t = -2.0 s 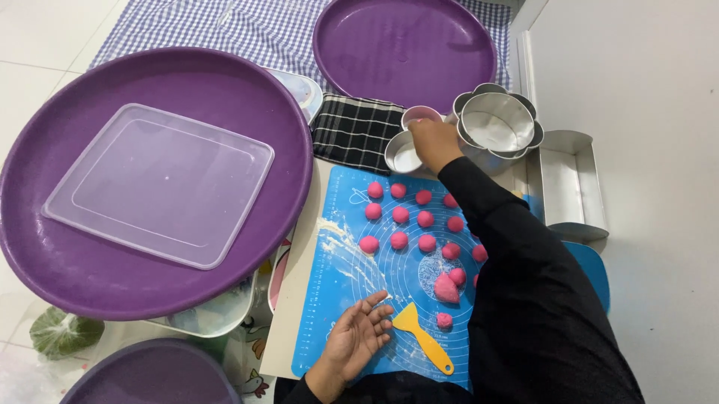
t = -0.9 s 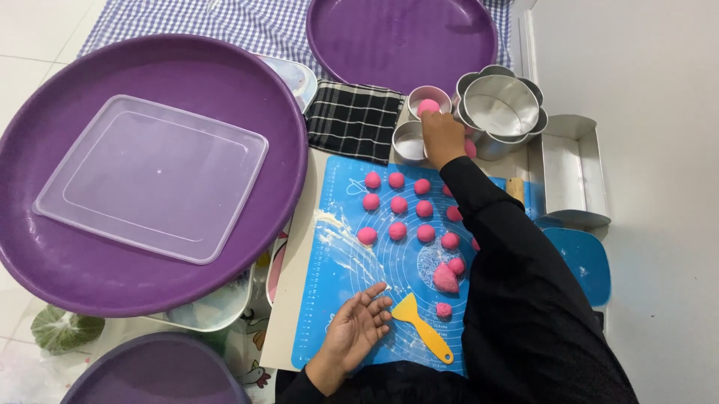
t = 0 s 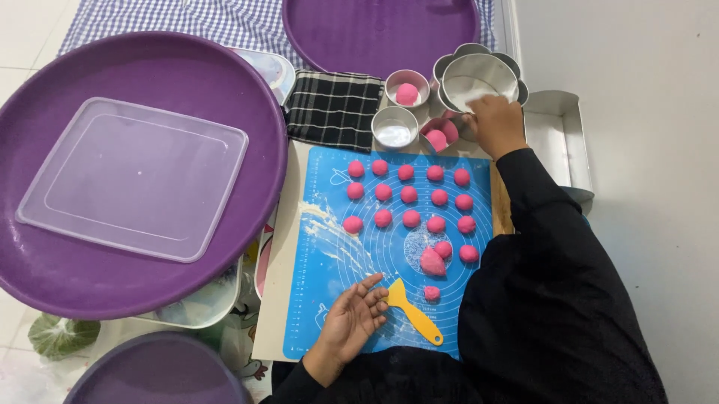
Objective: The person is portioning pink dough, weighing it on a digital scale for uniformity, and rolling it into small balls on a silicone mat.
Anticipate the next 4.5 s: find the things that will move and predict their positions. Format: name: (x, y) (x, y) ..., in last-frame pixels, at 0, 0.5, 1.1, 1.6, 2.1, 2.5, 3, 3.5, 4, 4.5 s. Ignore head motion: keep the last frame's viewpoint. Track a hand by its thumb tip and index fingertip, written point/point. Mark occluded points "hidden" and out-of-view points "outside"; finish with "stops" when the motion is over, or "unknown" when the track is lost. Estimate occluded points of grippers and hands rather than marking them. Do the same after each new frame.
pink dough portion: (433, 263) (428, 260) (569, 222) (577, 252) stops
small pink dough scrap: (431, 293) (431, 293) (431, 293) (431, 293) (431, 293) (431, 293) (440, 294) (603, 238) (585, 240) (581, 240)
left hand: (355, 284)/(382, 276) (349, 285)/(368, 277) (339, 296)/(357, 289) (354, 302)/(376, 293) (362, 303)/(371, 290) (356, 295)/(360, 284) (360, 302)/(367, 295) stops
right hand: (468, 113)/(472, 106) (433, 265)/(421, 246) (558, 225)/(570, 214) (489, 361)/(493, 349) (472, 386)/(467, 370) (418, 290)/(419, 281) (435, 291)/(437, 287) (601, 238)/(599, 233) (578, 241)/(581, 237) (574, 238)/(577, 239)

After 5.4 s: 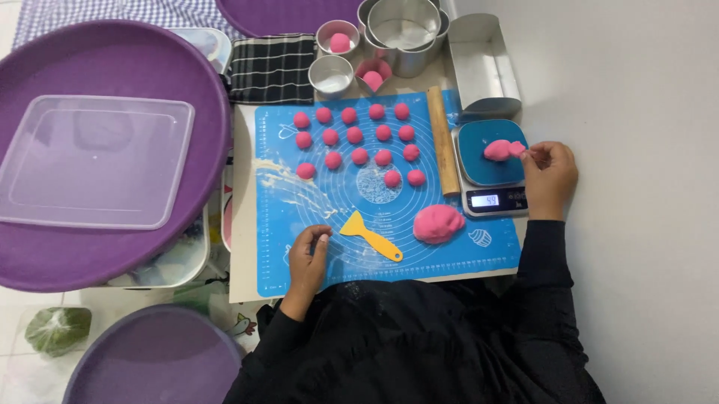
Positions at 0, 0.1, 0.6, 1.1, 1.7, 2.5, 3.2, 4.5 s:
pink dough portion: (498, 150) (498, 150) (498, 150) (498, 150) (492, 151) (320, 236) (292, 243) (367, 235)
small pink dough scrap: (517, 148) (521, 160) (525, 167) hidden hidden hidden hidden hidden
left hand: (325, 237)/(331, 231) (326, 237)/(332, 232) (326, 237)/(333, 231) (327, 238)/(333, 233) (326, 239)/(332, 233) (318, 238)/(324, 224) (288, 251)/(289, 235) (366, 243)/(373, 215)
right hand: (524, 159)/(532, 154) (529, 158)/(536, 155) (537, 169)/(538, 167) (513, 169)/(516, 153) (481, 155)/(488, 136) (326, 252)/(323, 244) (313, 239)/(305, 206) (367, 252)/(372, 212)

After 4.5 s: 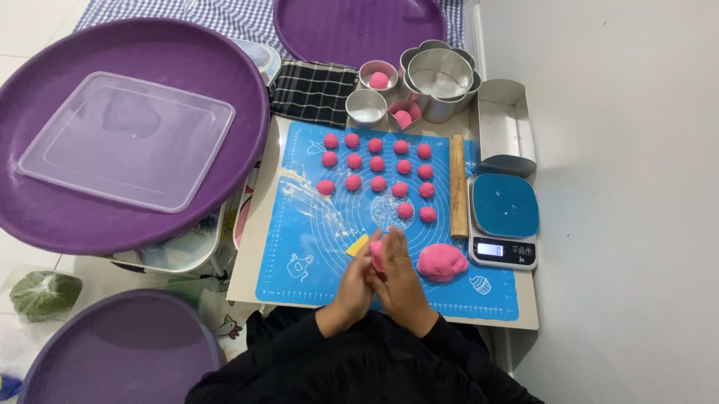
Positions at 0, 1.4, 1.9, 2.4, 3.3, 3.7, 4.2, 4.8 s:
pink dough portion: (376, 254) (386, 253) (393, 237) (407, 236) (365, 245) (357, 224) (398, 228) (396, 245)
left hand: (373, 262)/(384, 237) (373, 251)/(382, 197) (377, 251)/(382, 201) (385, 270)/(391, 210) (337, 222)/(356, 176) (330, 206)/(359, 205) (369, 221)/(394, 231) (407, 264)/(406, 229)
right hand: (373, 270)/(385, 233) (409, 238)/(396, 186) (416, 208)/(402, 169) (436, 208)/(421, 157) (377, 261)/(381, 204) (362, 250)/(387, 203) (393, 233)/(401, 223) (402, 243)/(415, 232)

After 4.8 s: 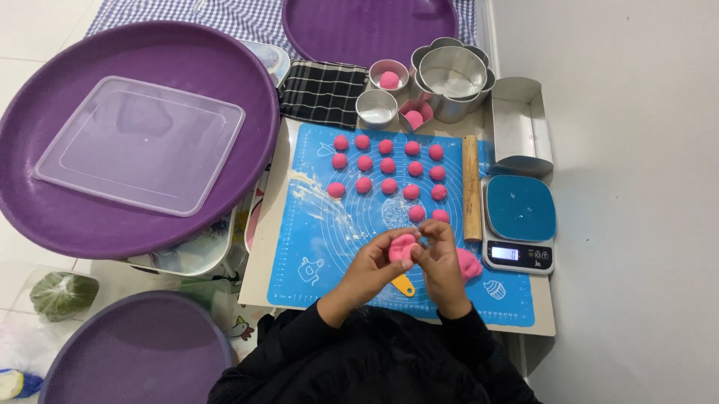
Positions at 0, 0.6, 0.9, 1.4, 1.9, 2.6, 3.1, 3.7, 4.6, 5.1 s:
pink dough portion: (403, 249) (392, 261) (403, 257) (400, 260) (394, 278) (374, 272) (397, 246) (397, 261) (387, 263) (384, 268)
left hand: (415, 268)/(413, 232) (392, 251)/(406, 244) (407, 261)/(415, 247) (384, 250)/(386, 225) (386, 265)/(394, 215) (339, 234)/(333, 197) (413, 269)/(392, 223) (397, 269)/(404, 256) (399, 265)/(390, 230) (381, 251)/(391, 251)
right hand: (409, 247)/(422, 235) (383, 279)/(392, 237) (408, 260)/(403, 243) (412, 262)/(398, 230) (405, 281)/(412, 232) (371, 275)/(359, 260) (447, 275)/(418, 243) (393, 257)/(383, 249) (409, 274)/(392, 233) (385, 281)/(382, 246)

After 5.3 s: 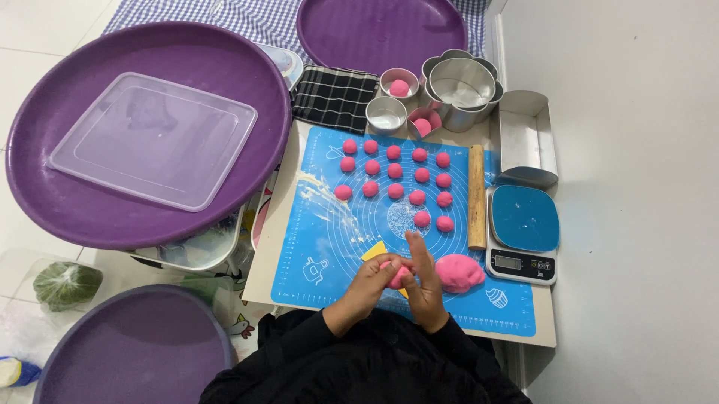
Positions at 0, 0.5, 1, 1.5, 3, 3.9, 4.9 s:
pink dough portion: (398, 276) (385, 268) (392, 229) (356, 223) (360, 229) (376, 219) (368, 226)
left hand: (395, 260)/(405, 262) (383, 253)/(397, 247) (368, 254)/(344, 215) (349, 241)/(329, 213) stops
right hand: (402, 276)/(408, 242) (415, 262)/(398, 234) (380, 240)/(392, 219) (353, 230)/(348, 222) (359, 232)/(357, 214) (373, 221)/(372, 206) (363, 232)/(369, 216)

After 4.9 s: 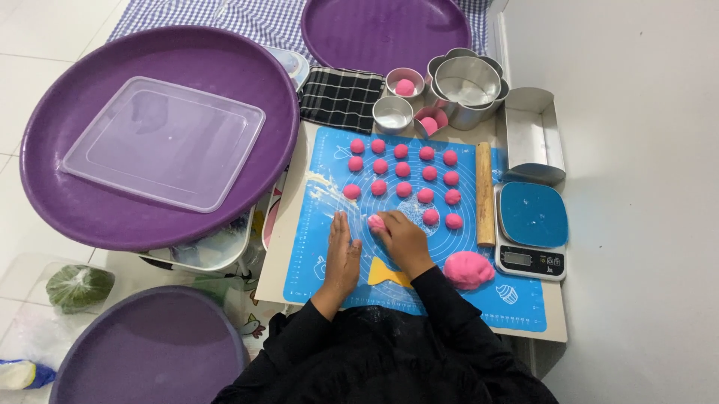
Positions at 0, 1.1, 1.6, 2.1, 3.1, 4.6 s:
pink dough portion: (377, 223) hidden (388, 249) (399, 257) (397, 263) (393, 267)
left hand: (358, 237)/(343, 210) (358, 238)/(342, 210) (380, 252)/(380, 228) (399, 261)/(401, 244) (409, 267)/(406, 249) (398, 261)/(403, 248)
right hand: (372, 229)/(377, 213) (367, 232)/(368, 211) (393, 241)/(385, 233) (406, 253)/(407, 251) (399, 264)/(395, 247) (385, 289)/(410, 238)

